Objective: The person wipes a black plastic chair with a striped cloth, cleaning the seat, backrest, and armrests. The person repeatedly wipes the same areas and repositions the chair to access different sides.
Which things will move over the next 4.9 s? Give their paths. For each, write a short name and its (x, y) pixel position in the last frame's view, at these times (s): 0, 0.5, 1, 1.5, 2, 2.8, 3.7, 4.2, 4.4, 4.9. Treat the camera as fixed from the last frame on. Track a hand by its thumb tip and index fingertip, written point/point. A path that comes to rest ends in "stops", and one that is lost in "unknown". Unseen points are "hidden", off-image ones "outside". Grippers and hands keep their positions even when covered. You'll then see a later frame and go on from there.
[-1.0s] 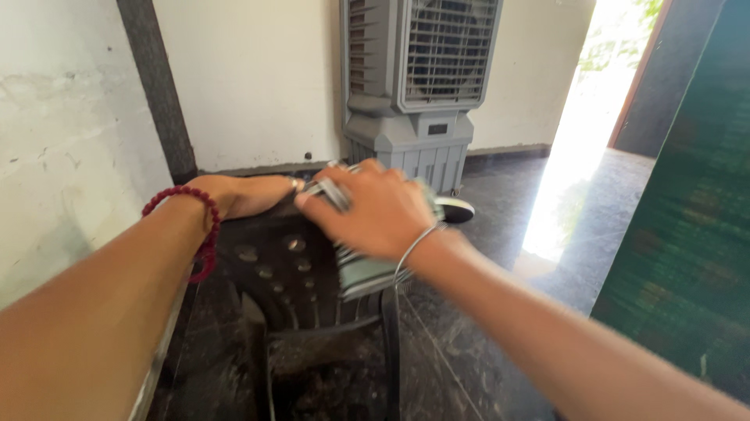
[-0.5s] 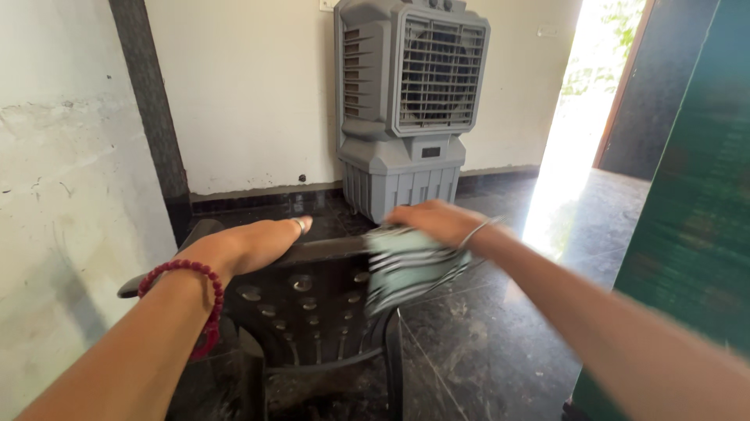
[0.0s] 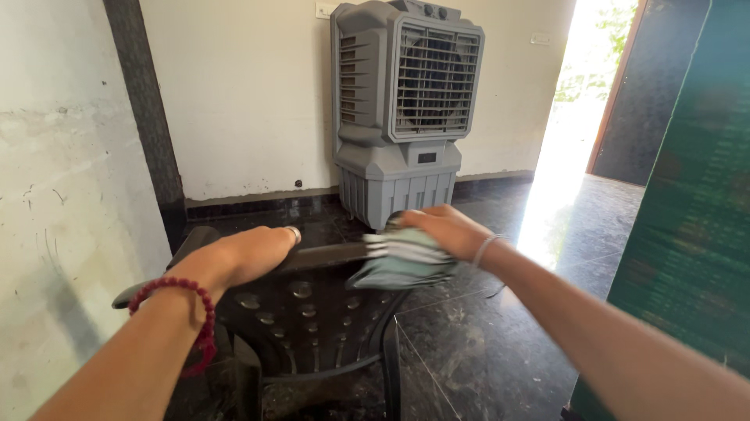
striped cloth: (404, 257) (357, 260) (338, 239) (378, 227) (424, 216) (378, 216) (330, 226) (382, 212) (339, 226) (346, 227)
left hand: (291, 232)/(279, 241) (293, 230)/(278, 245) (293, 232)/(277, 252) (290, 220)/(272, 236) (288, 212)/(272, 230) (280, 223)/(269, 235) (276, 215)/(267, 235) (285, 219)/(272, 235) (283, 217)/(273, 237) (279, 233)/(270, 242)
right hand: (399, 216)/(398, 240) (333, 201)/(368, 225) (324, 227)/(352, 235) (371, 216)/(389, 236) (421, 205)/(426, 210) (368, 218)/(382, 233) (301, 232)/(315, 225) (383, 229)/(397, 207) (326, 271)/(337, 224) (334, 267)/(342, 224)

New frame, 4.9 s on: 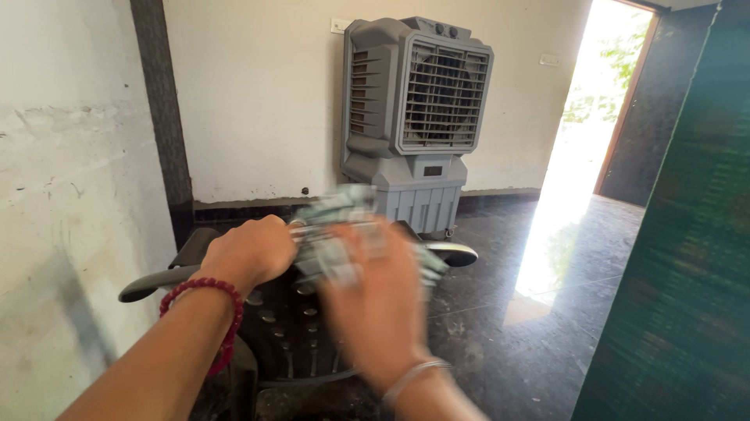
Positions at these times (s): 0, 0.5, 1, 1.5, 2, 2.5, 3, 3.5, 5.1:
striped cloth: (349, 232) (431, 229) (429, 205) (386, 80) (312, 259) (302, 218) (268, 153) (288, 222) (364, 209)
left hand: (286, 236)/(276, 244) (356, 276)/(311, 277) (370, 230)/(317, 254) (338, 85)/(310, 93) (303, 79)/(312, 82) (259, 8)/(315, 74) (253, 8)/(308, 76) (266, 20)/(308, 72) (263, 54)/(278, 68)
right hand: (337, 270)/(346, 229) (445, 237)/(442, 219) (419, 232)/(425, 192) (377, 113)/(381, 75) (313, 280)/(293, 272) (327, 253)/(293, 238) (292, 171)/(251, 151) (307, 236)/(275, 227) (390, 229)/(389, 203)

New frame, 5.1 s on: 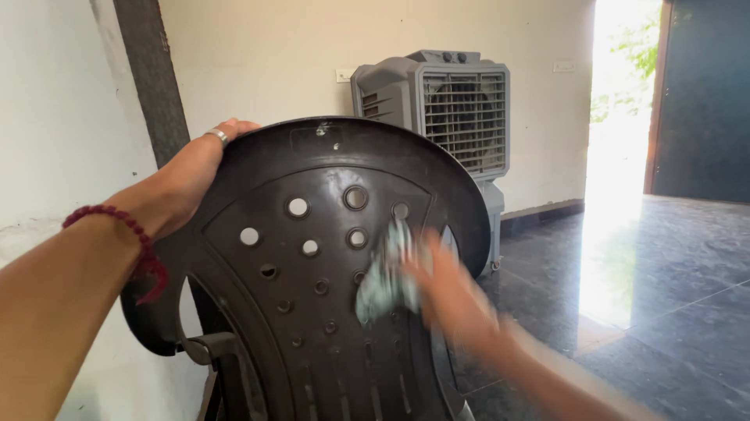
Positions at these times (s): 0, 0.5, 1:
striped cloth: (393, 271) (426, 213) (428, 368)
right hand: (429, 292)/(422, 259) (456, 246)/(417, 210) (453, 375)/(430, 349)

